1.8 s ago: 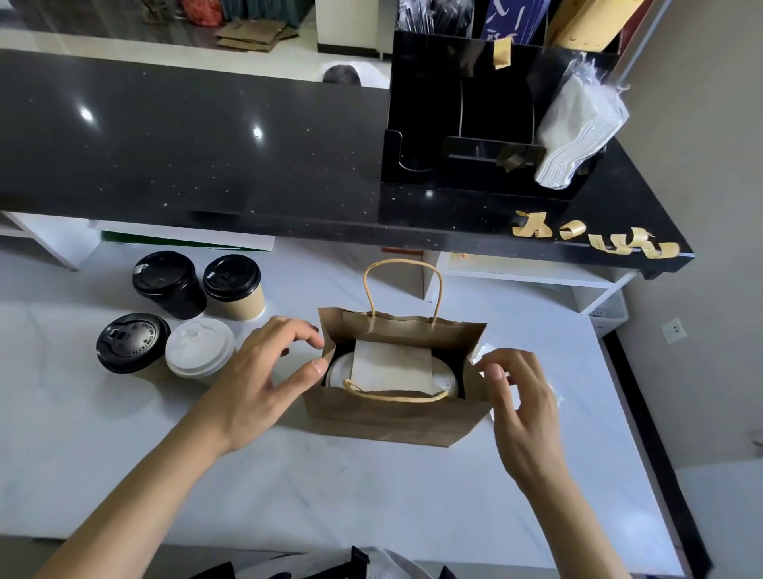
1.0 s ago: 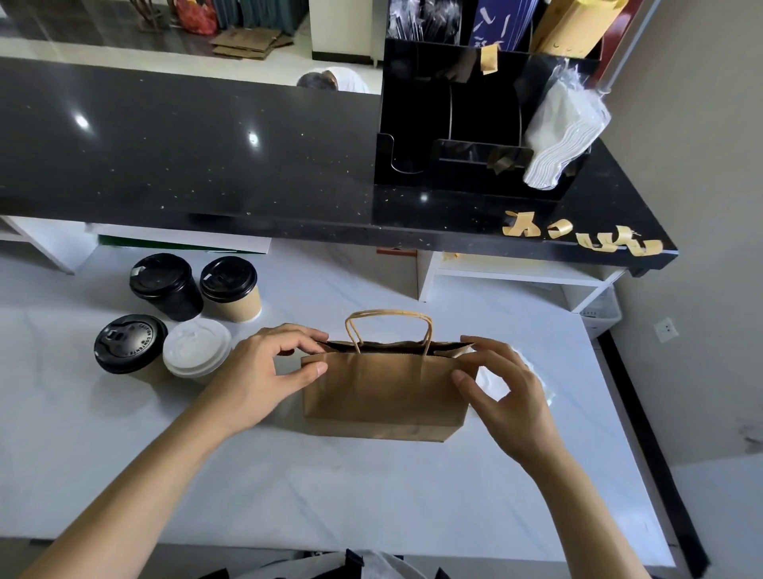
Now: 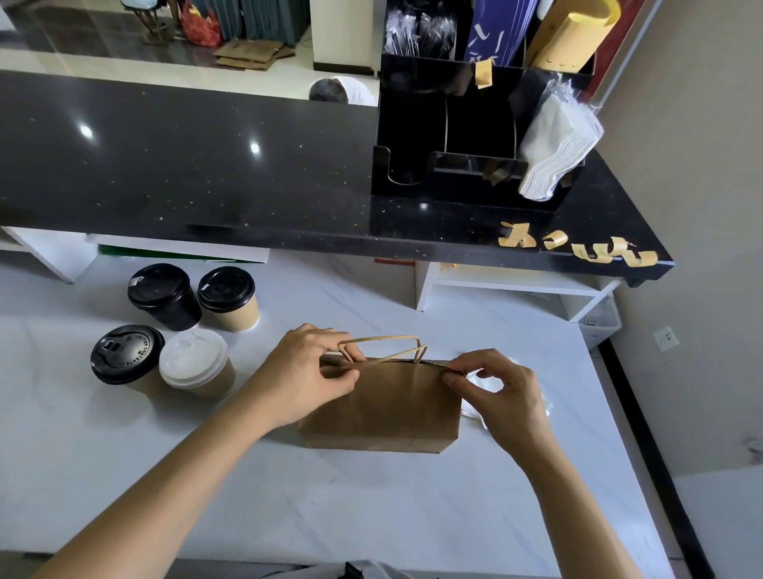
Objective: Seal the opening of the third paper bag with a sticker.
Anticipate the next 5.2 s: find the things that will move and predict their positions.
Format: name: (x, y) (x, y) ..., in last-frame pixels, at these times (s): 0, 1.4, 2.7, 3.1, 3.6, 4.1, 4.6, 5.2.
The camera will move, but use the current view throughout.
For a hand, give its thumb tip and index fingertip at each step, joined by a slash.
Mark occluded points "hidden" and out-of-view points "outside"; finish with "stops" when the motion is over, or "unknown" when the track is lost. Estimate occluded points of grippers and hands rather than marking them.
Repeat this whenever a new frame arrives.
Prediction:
tan sticker with text: (515, 236) (515, 236) (515, 236) (514, 230) (511, 201) (455, 290) (472, 314) (471, 309)
left hand: (359, 375)/(366, 365) (372, 364)/(378, 357) (370, 365)/(371, 367) (370, 365)/(369, 368) (371, 366)/(372, 367) (370, 365)/(378, 362) (372, 366)/(382, 360) (412, 363)/(414, 343)
right hand: (449, 379)/(452, 372) (448, 357)/(444, 346) (521, 260)/(513, 236) (511, 239)/(510, 238) (503, 215)/(507, 211) (447, 303)/(449, 308) (466, 310)/(464, 325) (464, 307)/(462, 322)

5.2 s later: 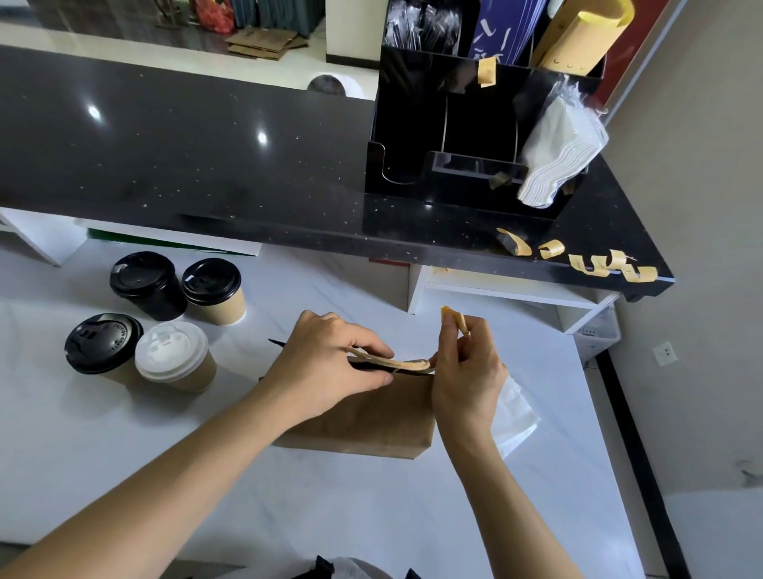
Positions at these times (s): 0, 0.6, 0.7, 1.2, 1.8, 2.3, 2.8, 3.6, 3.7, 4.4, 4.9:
tan sticker with text: (454, 319) (441, 344) (436, 347) (431, 345) (430, 364) (434, 382) (430, 389) (431, 370) (431, 374) (428, 396) (427, 388)
left hand: (392, 370)/(395, 351) (402, 373)/(402, 365) stops
right hand: (450, 315)/(448, 331) (426, 353)/(428, 359) (429, 357)/(429, 361) (421, 350)/(420, 359) (426, 377)/(425, 374) (445, 360)/(421, 371) (420, 406)/(421, 371) (428, 374)/(415, 373) (432, 379)/(418, 377) (419, 383)/(418, 373) (422, 395)/(421, 379)

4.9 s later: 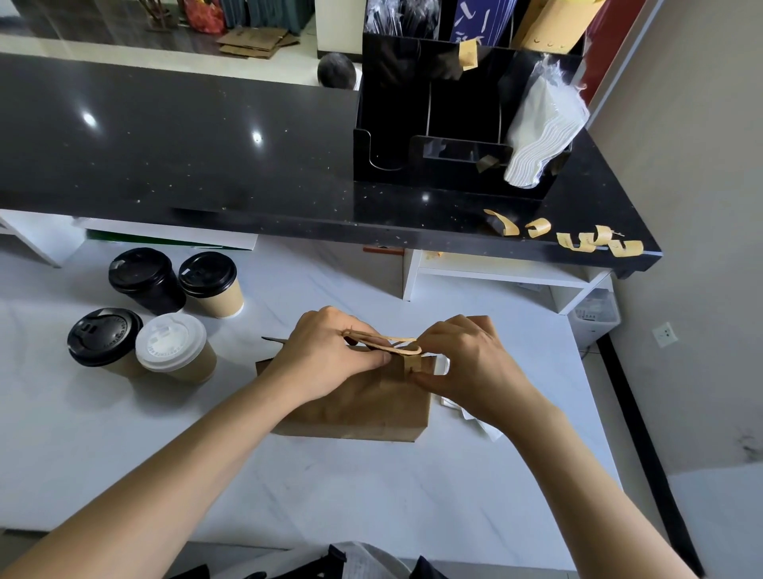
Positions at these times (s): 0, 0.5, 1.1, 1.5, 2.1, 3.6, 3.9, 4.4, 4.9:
tan sticker with smiley: (503, 222) (503, 222) (503, 222) (503, 222) (503, 222) (499, 217) (493, 220) (491, 200) (442, 229)
left hand: (390, 352)/(390, 344) (391, 358)/(392, 350) (388, 355)/(392, 347) (387, 354)/(392, 346) (388, 354)/(394, 344) (288, 364)/(301, 341) (289, 363)/(301, 348) stops
right hand: (415, 374)/(413, 358) (410, 372)/(415, 367) (411, 357)/(407, 361) (408, 365)/(406, 356) (415, 375)/(410, 355) (517, 218)/(514, 219) (502, 219)/(504, 224) (506, 208)/(504, 210) (453, 242)/(449, 240)

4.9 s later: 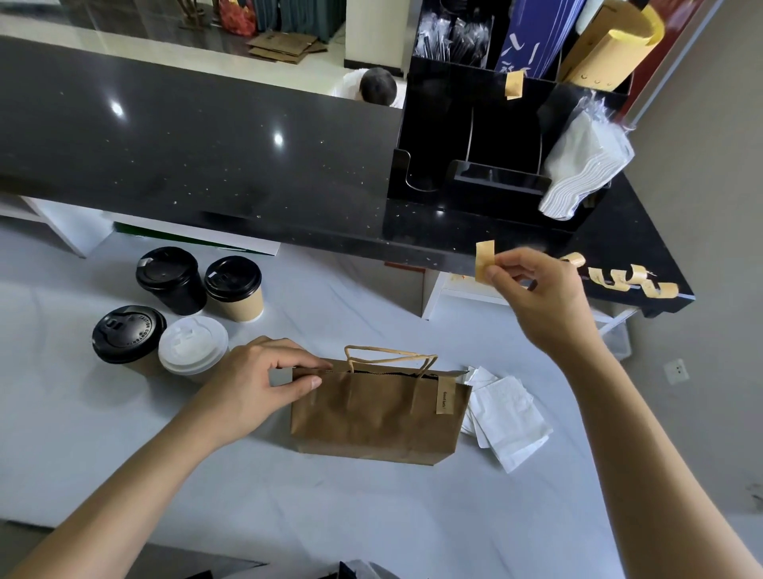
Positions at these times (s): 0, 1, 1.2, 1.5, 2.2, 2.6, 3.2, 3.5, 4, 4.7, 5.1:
tan sticker with smiley: (484, 260) (329, 419) (300, 382) (282, 371) (288, 373) (296, 373) (295, 397) (294, 404) stops
left hand: (318, 382)/(330, 371) (307, 393)/(310, 381) (303, 397)/(304, 382) (300, 398)/(301, 380) (300, 398)/(307, 377) (302, 395)/(310, 384) (297, 392)/(315, 380) (297, 393)/(315, 376) (292, 391)/(316, 376) (306, 395)/(312, 387) (307, 401)/(314, 382)
right hand: (490, 272)/(487, 270) (344, 429)/(337, 422) (319, 396)/(308, 388) (303, 382)/(292, 371) (313, 385)/(294, 375) (313, 388)/(296, 382) (308, 417)/(295, 410) (311, 425)/(297, 418) (310, 415)/(332, 424) (310, 404)/(335, 424) (313, 408)/(339, 430)

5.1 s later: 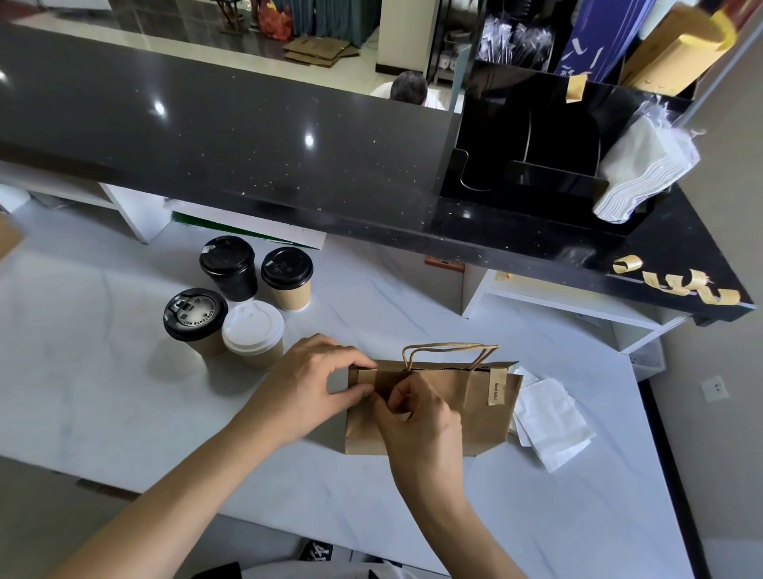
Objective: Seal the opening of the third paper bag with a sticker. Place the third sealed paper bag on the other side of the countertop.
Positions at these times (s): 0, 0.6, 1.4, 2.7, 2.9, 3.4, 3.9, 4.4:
brown paper bag with handles: (429, 408) (427, 409) (425, 410) (424, 408) (424, 406) (429, 409) (361, 402) (165, 444)
tan sticker with text: (497, 387) (497, 387) (497, 387) (495, 394) (492, 393) (505, 363) (426, 332) (177, 347)
tan sticker with smiley: (368, 383) (367, 380) (367, 380) (363, 375) (361, 373) (366, 360) (268, 353) outside
left hand: (367, 384)/(374, 366) (370, 370)/(379, 363) (361, 364)/(373, 361) (372, 440)/(346, 362) (380, 444)/(356, 384) (385, 443)/(358, 395) (313, 464)/(235, 407) (142, 542)/outside
right hand: (374, 391)/(400, 413) (456, 390)/(463, 392) (496, 382)/(493, 382) (466, 439)/(498, 370) (461, 459)/(489, 388) (485, 444)/(492, 387) (419, 411)/(418, 370) (253, 412)/(267, 339)

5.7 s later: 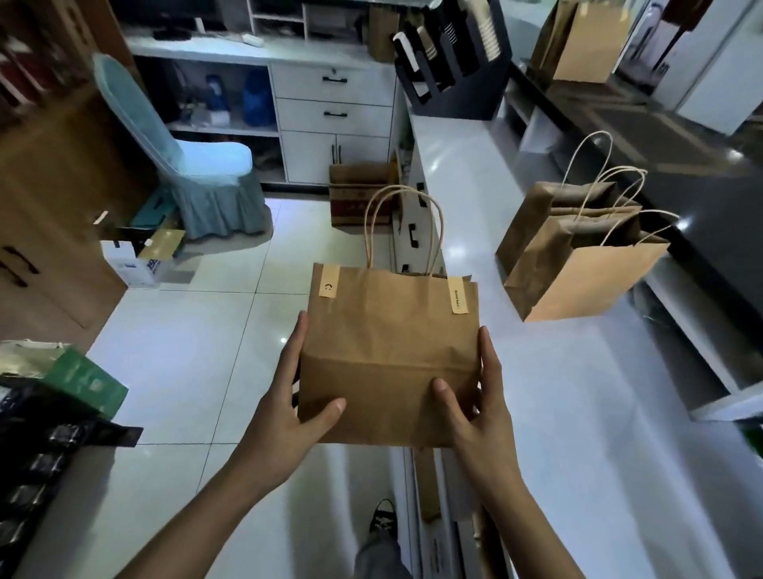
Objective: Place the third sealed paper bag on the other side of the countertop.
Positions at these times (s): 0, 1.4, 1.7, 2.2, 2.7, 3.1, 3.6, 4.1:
brown paper bag with handles: (390, 356) (384, 147) (370, 116) (385, 103) (421, 72) (456, 53) (497, 32) (550, 29)
tan sticker with text: (458, 295) (420, 113) (404, 84) (416, 73) (449, 46) (487, 26) (531, 0) outside
tan sticker with smiley: (329, 282) (350, 106) (342, 79) (361, 70) (401, 42) (439, 23) (488, 5) (552, 10)
left hand: (345, 395)/(302, 313) (359, 165)/(335, 121) (349, 134)/(329, 96) (364, 115)/(350, 82) (401, 84)/(389, 53) (436, 66)/(428, 34) (477, 48)/(477, 8) (525, 50)/(533, 8)
right hand: (436, 375)/(486, 324) (407, 159)/(434, 133) (393, 128)/(419, 106) (407, 113)/(431, 91) (438, 81)/(460, 65) (475, 60)/(497, 46) (526, 35)/(540, 32) (591, 25)/(598, 31)

